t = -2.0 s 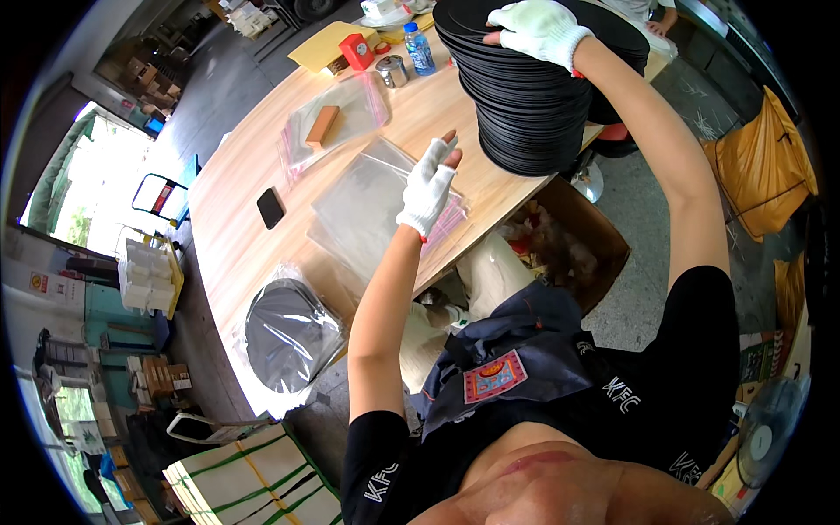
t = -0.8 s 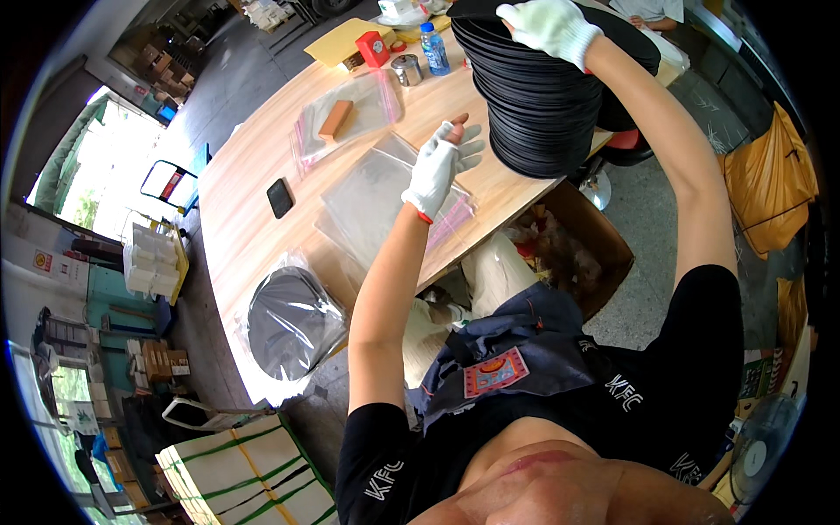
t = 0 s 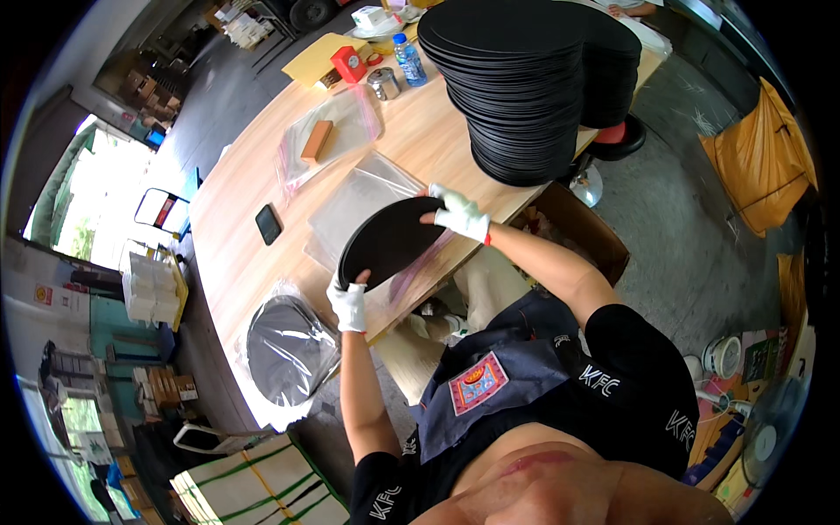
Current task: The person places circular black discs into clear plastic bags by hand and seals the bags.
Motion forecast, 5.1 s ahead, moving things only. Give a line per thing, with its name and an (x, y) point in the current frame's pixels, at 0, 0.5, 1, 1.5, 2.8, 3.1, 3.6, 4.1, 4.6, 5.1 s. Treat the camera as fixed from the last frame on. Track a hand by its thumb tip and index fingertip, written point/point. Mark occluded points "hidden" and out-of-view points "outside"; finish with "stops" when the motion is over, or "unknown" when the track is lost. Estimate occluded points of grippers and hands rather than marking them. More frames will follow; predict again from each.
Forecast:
black round disc: (391, 241) (420, 264) (429, 191) (445, 201) (366, 269) (366, 256) (427, 269) (364, 267) stops
clear plastic bag: (371, 213) (371, 213) (371, 213) (347, 244) (317, 284) (311, 284) (362, 265) (345, 293) (347, 301) (362, 292)
left hand: (366, 270)/(355, 259) (385, 278)/(374, 273) (408, 284)/(390, 262) (398, 298)/(389, 287) (376, 318)/(350, 323) (385, 320)/(355, 319) (439, 328)/(436, 313) (426, 339)/(424, 325) (423, 344)/(431, 343) (414, 357)/(421, 360)
right hand: (421, 221)/(417, 198) (463, 247)/(475, 239) (489, 201)/(497, 195) (500, 188)/(494, 168) (410, 268)/(405, 253) (416, 261)/(416, 246) (478, 288)/(476, 277) (428, 305)/(425, 307) (429, 340)/(426, 337) (544, 204)/(542, 211)

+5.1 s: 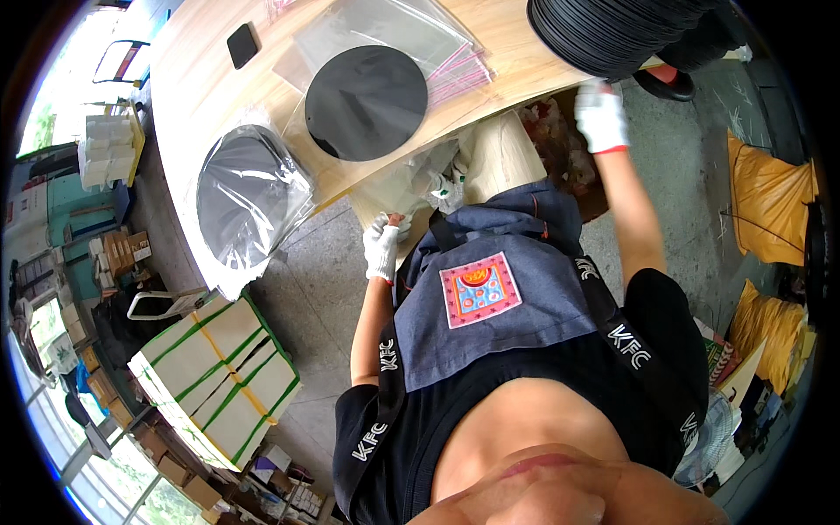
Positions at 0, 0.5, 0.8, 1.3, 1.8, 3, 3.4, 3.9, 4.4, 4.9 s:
black round disc: (366, 102) (366, 102) (366, 102) (370, 101) (382, 130) (233, 165) (253, 183) (246, 176) (243, 186) (243, 186)
clear plastic bag: (374, 121) (376, 115) (377, 112) (376, 109) (384, 128) (237, 168) (257, 189) (249, 181) (246, 190) (246, 190)
left hand: (393, 214)/(399, 218) (393, 201)/(398, 186) (386, 217)/(384, 210) (392, 196)/(396, 189) (354, 213)/(365, 211) (217, 261)/(217, 248) (232, 263)/(227, 256) (236, 203)/(196, 197) (430, 74)/(419, 27) (429, 26)/(426, 14)
right hand: (589, 98)/(583, 104) (486, 145)/(460, 111) (485, 146)/(446, 121) (475, 124)/(456, 118) (469, 123)/(471, 117) (334, 150)/(327, 156) (375, 115)/(365, 102) unknown

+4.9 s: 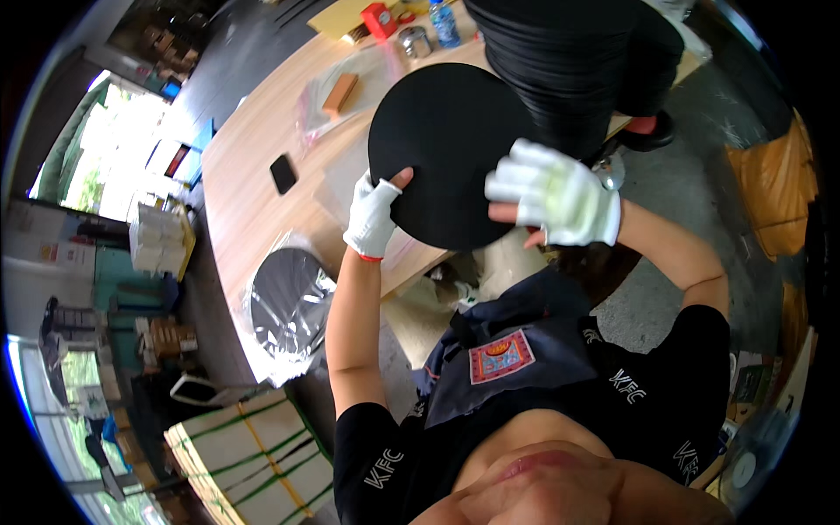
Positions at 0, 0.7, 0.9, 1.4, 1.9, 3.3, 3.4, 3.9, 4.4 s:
black round disc: (455, 155) (425, 208) (452, 205) (459, 268) (460, 259) (422, 233) (422, 236) (421, 230) (388, 217)
clear plastic bag: (352, 194) (352, 194) (352, 194) (369, 195) (365, 197) (375, 213) (377, 212) (367, 222) (364, 226)
left hand: (409, 168)/(409, 155) (405, 223)/(395, 218) (406, 225)/(395, 220) (402, 250)/(396, 238) (394, 249)/(390, 238) (445, 286)/(448, 279) (445, 289)/(450, 285) (409, 270)/(413, 268) (441, 300)/(446, 298)
right hand: (528, 216)/(511, 189) (483, 183)/(481, 162) (511, 183)/(510, 168) (512, 229)/(494, 220) (515, 223)/(497, 213) (482, 256)/(480, 243) (488, 253)/(487, 244) (498, 241)/(497, 226) (439, 267)/(431, 259)

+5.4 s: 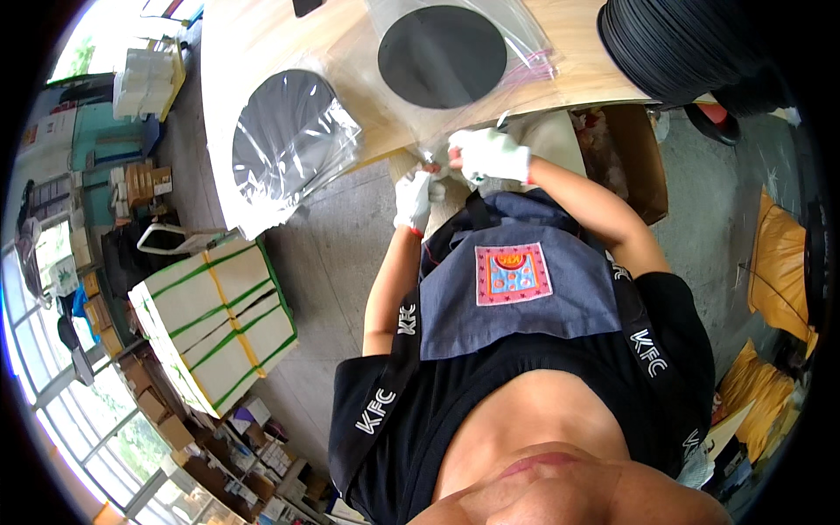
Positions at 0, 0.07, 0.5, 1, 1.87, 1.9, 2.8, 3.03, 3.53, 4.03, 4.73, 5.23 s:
black round disc: (442, 56) (442, 56) (442, 56) (452, 87) (449, 115) (447, 116) (295, 136) stops
black round disc: hidden hidden hidden hidden hidden hidden hidden hidden hidden hidden (514, 67) (554, 102)
clear plastic bag: (449, 63) (448, 67) (443, 82) (443, 82) (445, 103) (444, 105) (298, 139) stops
clear plastic bag: hidden hidden hidden hidden hidden hidden (474, 21) (474, 21) (474, 21) (474, 21) (474, 21) (444, 25)
left hand: (423, 172)/(434, 172) (424, 173)/(432, 176) (403, 177)/(403, 162) (415, 185)/(415, 176) (413, 176)/(411, 186) (411, 173)/(408, 184) (264, 218)/(260, 216) (246, 222)/(234, 227) (451, 122)/(439, 96) (489, 58)/(487, 26) (443, 80)/(433, 71) (428, 112)/(420, 97)
right hand: (456, 160)/(450, 155) (525, 119)/(520, 123) (609, 167)/(614, 163) (528, 138)/(525, 129) (512, 143)/(516, 125) (525, 130)/(535, 113) (402, 106)/(406, 105) outside unknown

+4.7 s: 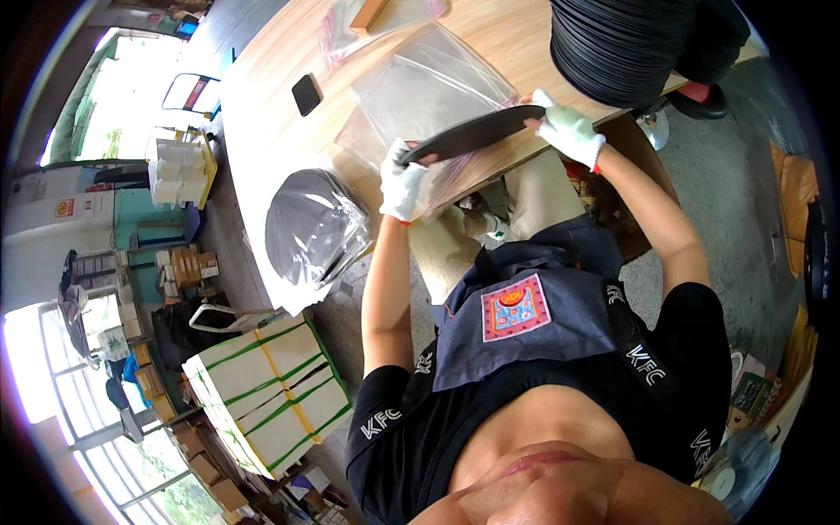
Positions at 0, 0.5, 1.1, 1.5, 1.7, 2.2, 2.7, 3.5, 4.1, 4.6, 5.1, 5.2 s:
black round disc: (474, 134) (514, 154) (500, 213) (480, 161) (456, 147) (473, 128) (443, 133) (430, 141) (430, 141) (436, 155) (447, 178) (446, 179)
clear plastic bag: (430, 94) (421, 104) (431, 104) (432, 109) (429, 111) (440, 108) (444, 122) (431, 144) (443, 148) (436, 149) (446, 173) (445, 174)
left hand: (430, 156)/(420, 150) (430, 185)/(421, 173) (429, 186)/(423, 175) (412, 194)/(409, 184) (418, 196)/(420, 183) (466, 193)/(460, 183) (485, 219)/(491, 217) (442, 232)/(450, 233) (427, 249)/(421, 240) (432, 244)/(432, 238) (419, 242)/(422, 240) (431, 241)/(430, 238)
right hand: (529, 119)/(528, 102) (572, 144)/(555, 127) (550, 177)/(531, 174) (533, 162)/(525, 151) (506, 167)/(500, 152) (521, 173)/(519, 157) (498, 193)/(484, 187) (453, 235)/(452, 228) (646, 205)/(647, 194) (521, 175)/(517, 167) (527, 158)/(541, 165) (519, 168)/(532, 179)

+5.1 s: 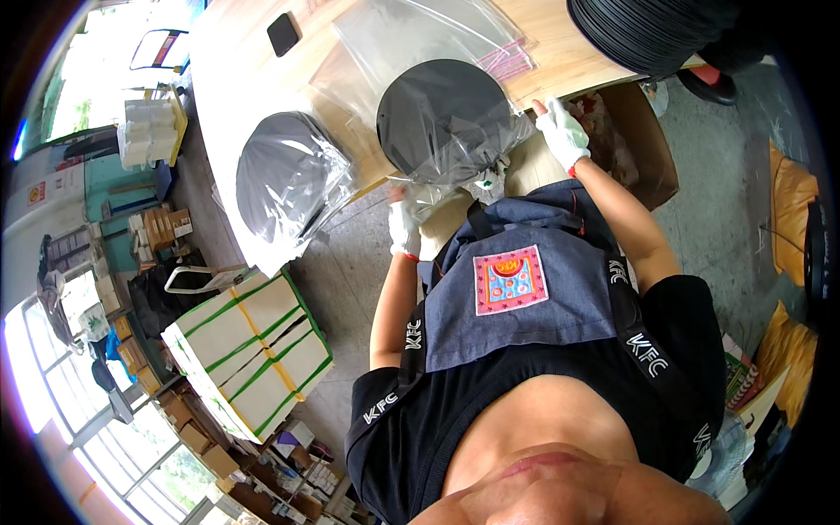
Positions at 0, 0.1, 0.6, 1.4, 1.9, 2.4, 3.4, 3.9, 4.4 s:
black round disc: (444, 121) (443, 122) (269, 163) (286, 169) stops
black round disc: hidden hidden hidden hidden hidden outside (517, 65) (485, 134) (423, 76)
clear plastic bag: (441, 115) (440, 116) (273, 169) (291, 173) stops
clear plastic bag: hidden hidden (441, 37) (441, 37) (441, 37) (441, 37) (441, 37) (431, 36) (414, 65)
left hand: (406, 190)/(408, 188) (419, 189)/(417, 185) (250, 243)/(254, 236) (428, 229)/(433, 216) (504, 230)/(509, 225) outside (435, 107)/(419, 90) (400, 134)/(394, 121) (424, 146)/(424, 128)
right hand: (531, 107)/(544, 115) (521, 117)/(532, 130) (352, 139)/(356, 144) (388, 439)/(367, 427) unknown

